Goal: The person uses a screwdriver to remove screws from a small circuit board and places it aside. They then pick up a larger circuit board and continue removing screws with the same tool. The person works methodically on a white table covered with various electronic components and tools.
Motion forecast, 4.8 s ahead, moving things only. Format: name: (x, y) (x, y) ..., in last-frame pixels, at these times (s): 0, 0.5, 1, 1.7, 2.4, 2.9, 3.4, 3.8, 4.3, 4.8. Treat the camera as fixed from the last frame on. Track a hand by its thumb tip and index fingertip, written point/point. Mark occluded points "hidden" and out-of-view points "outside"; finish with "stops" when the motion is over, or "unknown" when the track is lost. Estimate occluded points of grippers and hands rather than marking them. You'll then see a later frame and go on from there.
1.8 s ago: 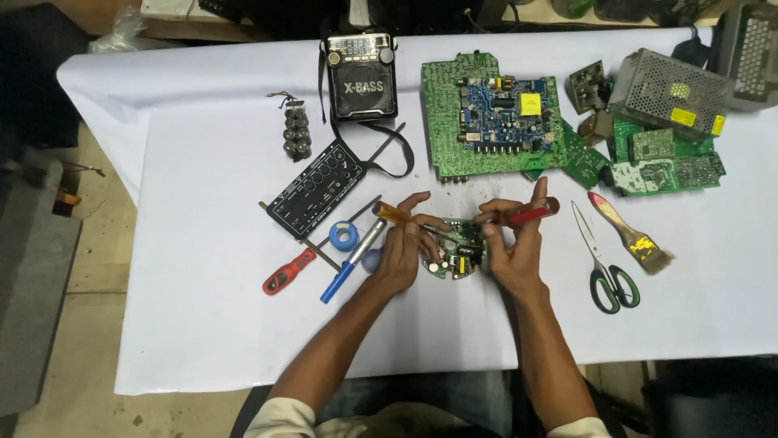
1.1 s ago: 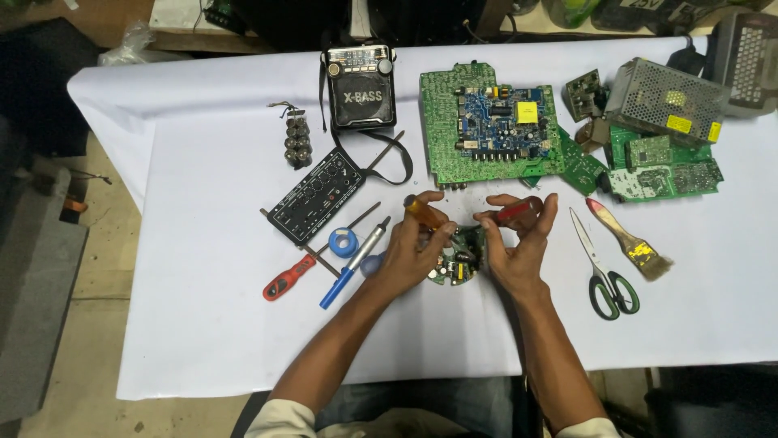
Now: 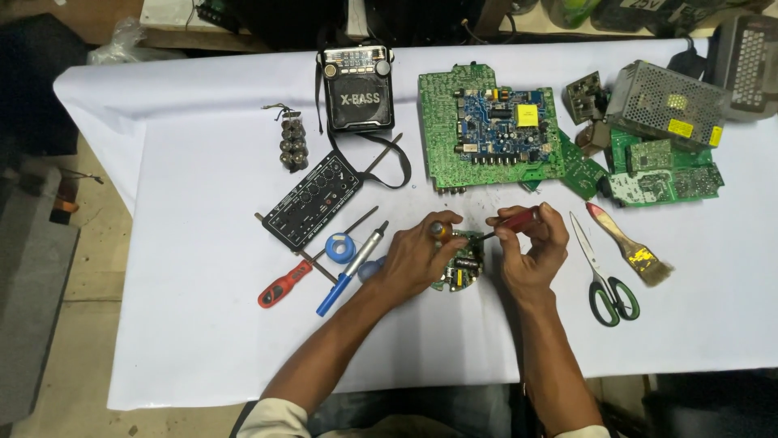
yellow-handled screwdriver: (441, 231) (441, 236) (458, 227) (456, 218) (465, 221) (456, 227) (461, 221) (453, 217) (420, 228) (385, 237)
left hand: (463, 238)/(455, 219) (462, 242)/(453, 213) (471, 234)/(473, 206) (467, 233)/(471, 199) (474, 235)/(477, 211) (464, 241)/(469, 224) (469, 238)/(473, 205) (458, 233)/(470, 200) (434, 232)/(433, 213) (396, 234)/(386, 221)
right hand: (499, 227)/(543, 201) (506, 229)/(544, 203) (496, 225)/(526, 203) (502, 229)/(534, 204) (511, 234)/(536, 209) (533, 249)/(559, 216) (507, 238)/(553, 211) (505, 241)/(562, 219) (518, 241)/(567, 222) (513, 245)/(569, 226)

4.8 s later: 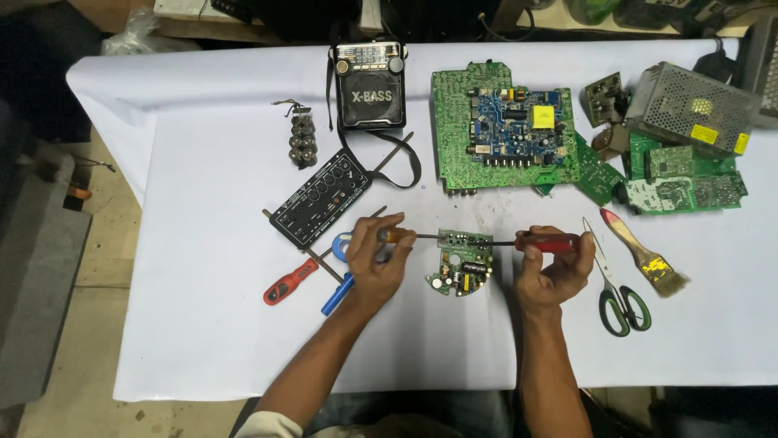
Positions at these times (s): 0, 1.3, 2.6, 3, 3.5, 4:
dark red-handled screwdriver: (530, 242) (524, 244) (510, 233) (496, 226) (492, 236) (488, 235)
left hand: (407, 233)/(398, 219) (447, 299)/(449, 233) (455, 293)/(444, 229) stops
right hand: (528, 247)/(587, 231) (529, 246)/(582, 228) (510, 234)/(562, 211) (511, 228)/(530, 197) (510, 242)/(530, 220) (487, 242)/(517, 214)

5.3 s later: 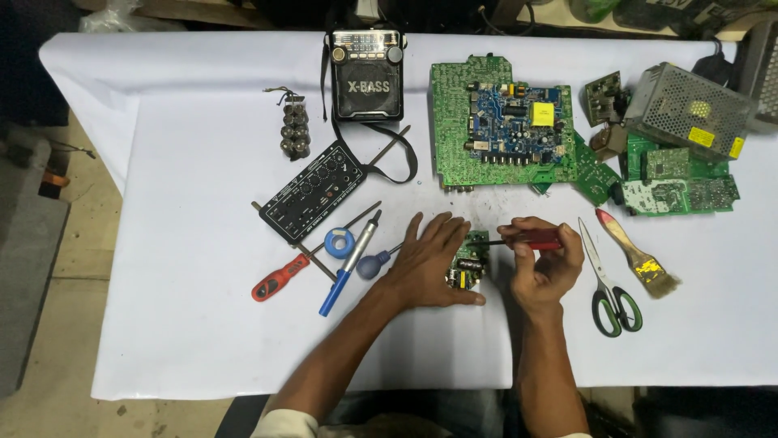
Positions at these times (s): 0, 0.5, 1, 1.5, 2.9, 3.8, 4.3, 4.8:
right hand: (519, 244)/(562, 224) (518, 243)/(567, 209) (518, 243)/(564, 213) (513, 242)/(551, 213) (516, 248)/(540, 212) (546, 241)/(569, 200) (522, 233)/(551, 206) (530, 235)/(562, 202)

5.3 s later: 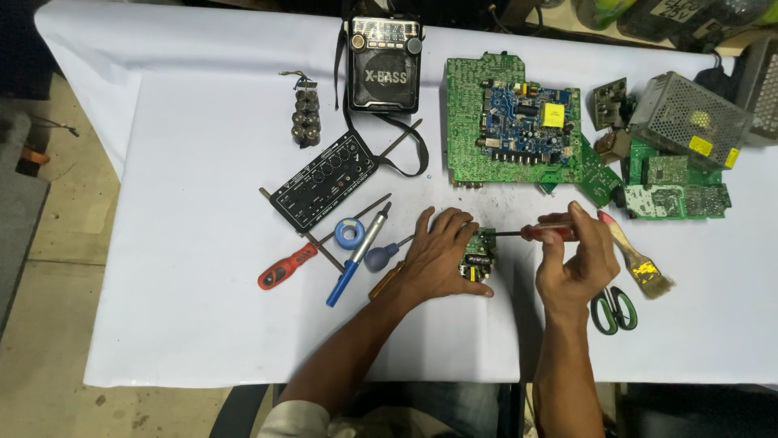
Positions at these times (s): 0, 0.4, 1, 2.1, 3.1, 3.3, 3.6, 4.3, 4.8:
dark red-handled screwdriver: (535, 232) (536, 232) (553, 237) (554, 238) (555, 241) (553, 238) (554, 241) (564, 249) (544, 253)
right hand: (546, 235)/(572, 205) (559, 233)/(578, 197) (563, 234)/(605, 204) (584, 238)/(598, 205) (564, 236)/(608, 210) (565, 235)/(607, 204) (571, 239)/(609, 210) (576, 249)/(629, 229) (550, 248)/(591, 228)

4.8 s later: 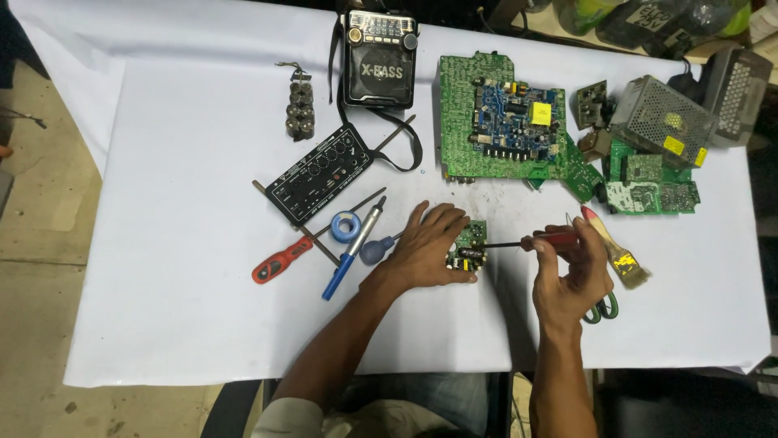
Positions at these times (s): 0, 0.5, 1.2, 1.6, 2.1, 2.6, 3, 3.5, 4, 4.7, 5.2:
dark red-handled screwdriver: (534, 243) (531, 243) (531, 240) (535, 239) (535, 244) (528, 261) stops
right hand: (539, 239)/(577, 219) (545, 239)/(582, 214) (540, 235)/(578, 211) (554, 236)/(602, 205) (539, 238)/(584, 214) (527, 258)/(569, 232) (525, 264)/(555, 237) (536, 263)/(563, 237) (524, 269)/(552, 240) stops

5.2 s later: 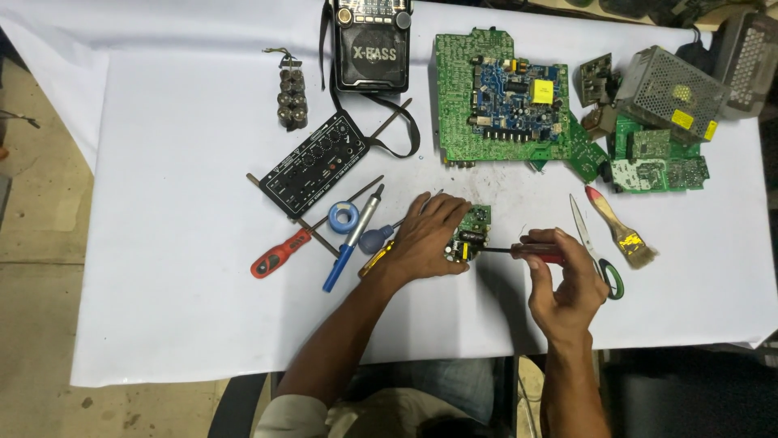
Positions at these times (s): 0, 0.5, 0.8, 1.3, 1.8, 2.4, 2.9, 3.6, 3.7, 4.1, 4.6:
dark red-handled screwdriver: (524, 251) (522, 250) (527, 249) (525, 249) (512, 260) (504, 243) (490, 240) (512, 227) (510, 227) (498, 217) (510, 229)
left hand: (468, 268)/(469, 205) (460, 271)/(468, 207) (455, 271)/(460, 201) (449, 271)/(460, 207) stops
right hand: (530, 255)/(554, 230) (529, 260)/(546, 235) (557, 260)/(563, 220) (535, 250)/(558, 225) (528, 267)/(558, 244) (522, 242)/(542, 214) (491, 245)/(483, 218) (523, 226)/(531, 191) (526, 224)/(533, 189) (492, 219)/(503, 191) (516, 226)/(531, 195)

